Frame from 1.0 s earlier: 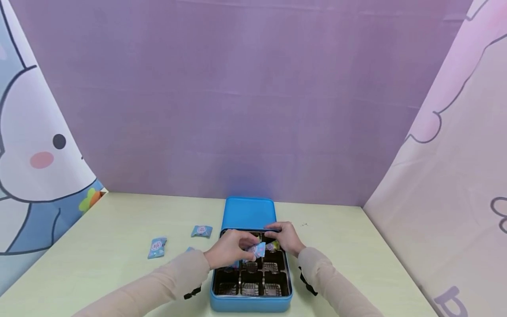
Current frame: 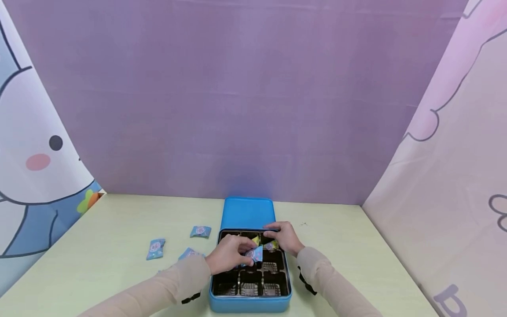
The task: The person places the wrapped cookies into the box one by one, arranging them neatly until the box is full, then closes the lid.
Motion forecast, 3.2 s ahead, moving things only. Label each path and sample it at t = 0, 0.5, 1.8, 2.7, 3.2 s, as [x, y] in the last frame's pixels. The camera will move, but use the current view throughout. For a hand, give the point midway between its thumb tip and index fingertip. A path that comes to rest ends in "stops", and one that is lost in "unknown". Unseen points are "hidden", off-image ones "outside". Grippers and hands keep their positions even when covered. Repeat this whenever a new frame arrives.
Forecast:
left hand: [256, 256] [256, 258] [255, 257] [249, 246] [234, 234]

